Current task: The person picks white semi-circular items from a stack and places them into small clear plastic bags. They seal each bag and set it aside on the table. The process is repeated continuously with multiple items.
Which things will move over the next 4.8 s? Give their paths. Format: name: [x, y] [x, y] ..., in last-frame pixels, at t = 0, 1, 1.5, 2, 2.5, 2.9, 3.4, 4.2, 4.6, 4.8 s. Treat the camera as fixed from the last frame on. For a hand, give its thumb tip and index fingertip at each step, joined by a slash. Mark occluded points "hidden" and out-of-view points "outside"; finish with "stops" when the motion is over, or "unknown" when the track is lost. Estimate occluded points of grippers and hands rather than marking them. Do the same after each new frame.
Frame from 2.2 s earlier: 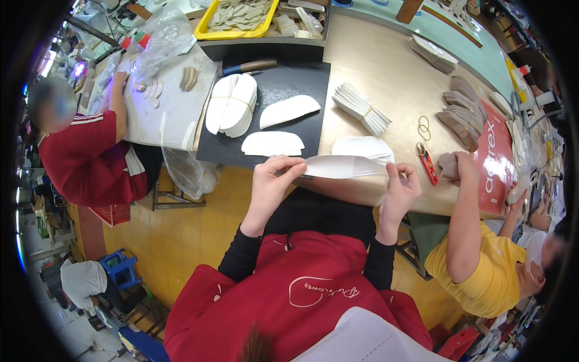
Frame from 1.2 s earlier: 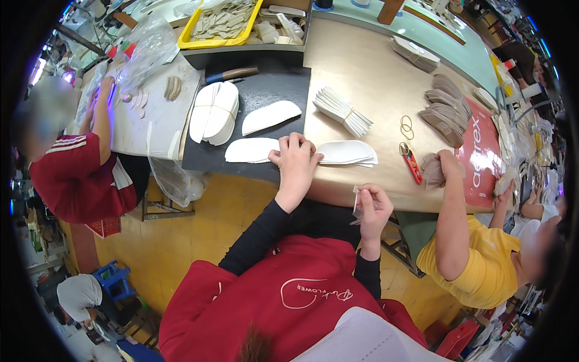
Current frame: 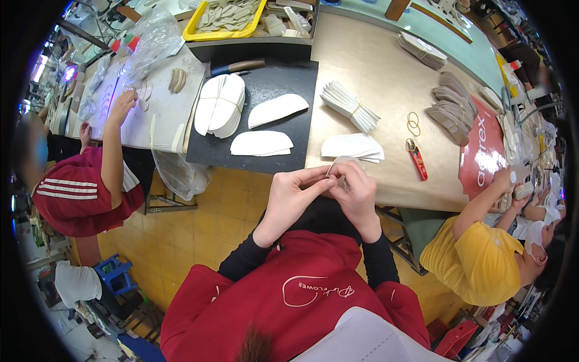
white semi-circular piece: [344, 166] [307, 157] [261, 142] [261, 142] [261, 142] [261, 142] [261, 142] hidden hidden hidden
white semi-circular piece: [350, 146] [350, 146] [350, 146] [353, 143] [355, 155] [356, 165] [337, 174] [259, 144] stops
bunch of clear plastic film: [342, 184] [384, 182] [391, 195] [361, 193] [354, 183] [352, 184] [346, 191] [409, 194] [391, 183] [377, 184]
left hand: [326, 179]/[327, 167] [264, 158]/[266, 153] [295, 156]/[289, 148] [318, 144]/[317, 138] [318, 164]/[333, 156] [324, 175]/[334, 168] [325, 177]/[329, 177] [228, 150]/[221, 145] [321, 144]/[317, 135] [320, 142]/[317, 139]
right hand: [329, 175]/[335, 174] [408, 159]/[403, 160] [403, 173]/[406, 176] [375, 173]/[370, 161] [339, 168]/[340, 163] [339, 173]/[341, 171] [339, 179]/[346, 177] [427, 175]/[427, 178] [384, 181]/[390, 184] [376, 181]/[378, 178]

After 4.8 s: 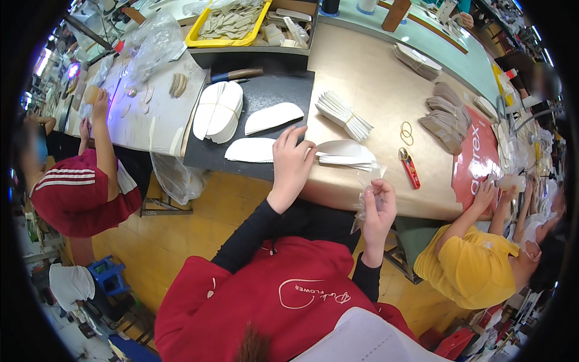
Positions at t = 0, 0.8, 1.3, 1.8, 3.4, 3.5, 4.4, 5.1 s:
white semi-circular piece: [346, 150] [337, 162] [340, 171] [342, 166] [340, 169] [340, 169] [343, 173] [321, 179]
bunch of clear plastic film: [369, 191] [353, 190] [347, 185] [349, 184] [349, 186] [349, 186] [338, 194] [339, 197]
left hand: [315, 150]/[312, 147] [308, 180]/[321, 169] [308, 178]/[318, 169] [307, 180]/[318, 166] [307, 186]/[317, 173] [308, 187]/[317, 174] [312, 189]/[319, 173] [303, 183]/[309, 178]
right hand: [368, 189]/[370, 185] [327, 185]/[327, 176] [323, 185]/[325, 180] [325, 183]/[327, 178] [323, 186]/[325, 181] [324, 186]/[325, 180] [322, 183]/[325, 179] [326, 181]/[332, 183]

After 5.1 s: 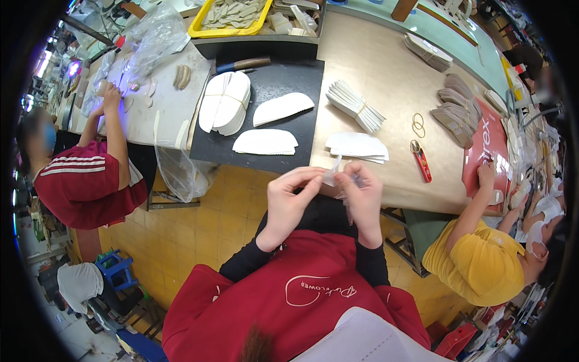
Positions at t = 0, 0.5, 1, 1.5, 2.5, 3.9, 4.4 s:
white semi-circular piece: [333, 172] [286, 148] [261, 141] [261, 141] [261, 141] hidden hidden
white semi-circular piece: [356, 144] [356, 144] [356, 144] [355, 152] [346, 158] [262, 140] [262, 140]
bunch of clear plastic film: [351, 191] [380, 187] [411, 202] [355, 190] [341, 192] [421, 190] [400, 210]
left hand: [315, 176]/[320, 171] [246, 149]/[248, 143] [298, 149]/[293, 138] [334, 154]/[335, 149] [332, 180]/[338, 160] [237, 141]/[227, 132] [335, 146]/[332, 138]
right hand: [338, 174]/[344, 176] [387, 163]/[388, 169] [426, 190]/[427, 187] [353, 177]/[356, 163] [341, 176]/[344, 170] [437, 183]/[437, 183] [416, 199]/[421, 199]

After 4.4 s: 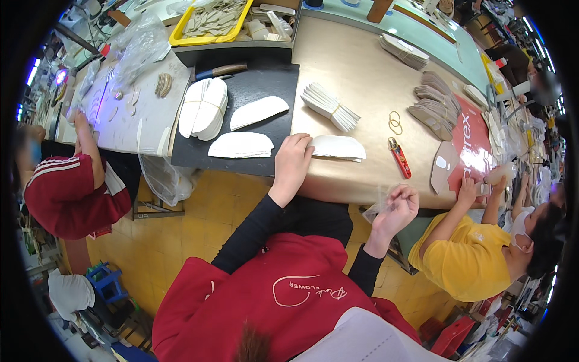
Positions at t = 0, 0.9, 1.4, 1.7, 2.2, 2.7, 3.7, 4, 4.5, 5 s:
white semi-circular piece: [337, 146] [329, 156] [323, 174] [314, 171] [241, 144] stops
white semi-circular piece: hidden [336, 145] [336, 145] [336, 145] [336, 145] [341, 146] [335, 157] [340, 161] [340, 169] [336, 170]
bunch of clear plastic film: [380, 206] [351, 181] [323, 198] [352, 190] [394, 209] [352, 204] [336, 186] [339, 189] [341, 195] [341, 195]
left hand: [312, 147]/[309, 139] [305, 193]/[285, 149] [312, 186]/[290, 145] [279, 170]/[265, 155] [240, 153]/[240, 143] [315, 150]/[312, 143] [310, 162]/[318, 153] [308, 175]/[321, 164] [310, 182]/[319, 169] [315, 188]/[320, 176]
right hand: [395, 194]/[401, 194] [319, 177]/[321, 173] [316, 181]/[320, 181] [372, 169]/[365, 171] [406, 194]/[414, 198] [362, 196]/[356, 188] [322, 167]/[325, 161] [325, 171]/[329, 167] [325, 178]/[329, 173] [326, 180]/[331, 177]

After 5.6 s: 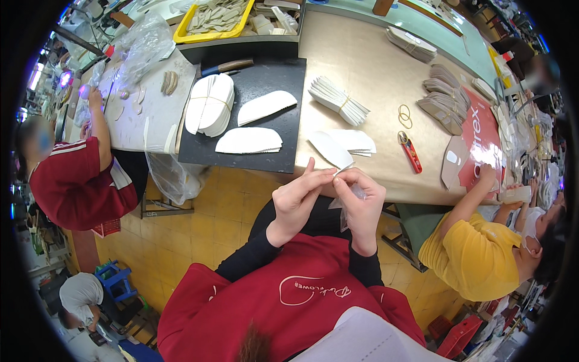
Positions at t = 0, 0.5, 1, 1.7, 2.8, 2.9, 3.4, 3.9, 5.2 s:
white semi-circular piece: [343, 170] [338, 170] [318, 158] [248, 137] stops
white semi-circular piece: [330, 149] [330, 149] [330, 149] [331, 151] [356, 172] [357, 173] [353, 174] stops
bunch of clear plastic film: [346, 200] [343, 197] [374, 187] [377, 203] [343, 202] [342, 203] [341, 205] [342, 202] [341, 198]
left hand: [322, 181]/[330, 174] [320, 178]/[317, 169] [275, 155]/[264, 159] [310, 140]/[304, 129] [323, 185]/[330, 174] stops
right hand: [335, 180]/[335, 180] [331, 182]/[336, 183] [379, 161]/[380, 166] [392, 183]/[393, 181] [336, 181]/[336, 181] [334, 183]/[336, 182] stops

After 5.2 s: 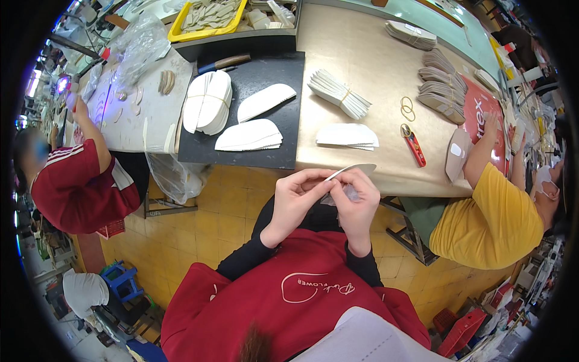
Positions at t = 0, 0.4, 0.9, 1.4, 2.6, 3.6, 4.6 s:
white semi-circular piece: [351, 170] [332, 164] [249, 133] stops
white semi-circular piece: [346, 134] [346, 134] [346, 134] [346, 134] [347, 153] [347, 166] [331, 168]
bunch of clear plastic film: [343, 195] [336, 196] [409, 191] [379, 196] [365, 176] [352, 187] [373, 183]
left hand: [325, 182]/[330, 173] [317, 174]/[321, 175] [220, 137]/[222, 135] [323, 138]/[314, 128] [307, 174]/[328, 161] [327, 181]/[331, 167] [296, 167]/[298, 161]
right hand: [333, 181]/[336, 179] [328, 181]/[334, 185] [419, 170]/[420, 175] [385, 185]/[389, 188] [335, 174]/[335, 168] [334, 177]/[337, 174] [370, 165]/[371, 169]

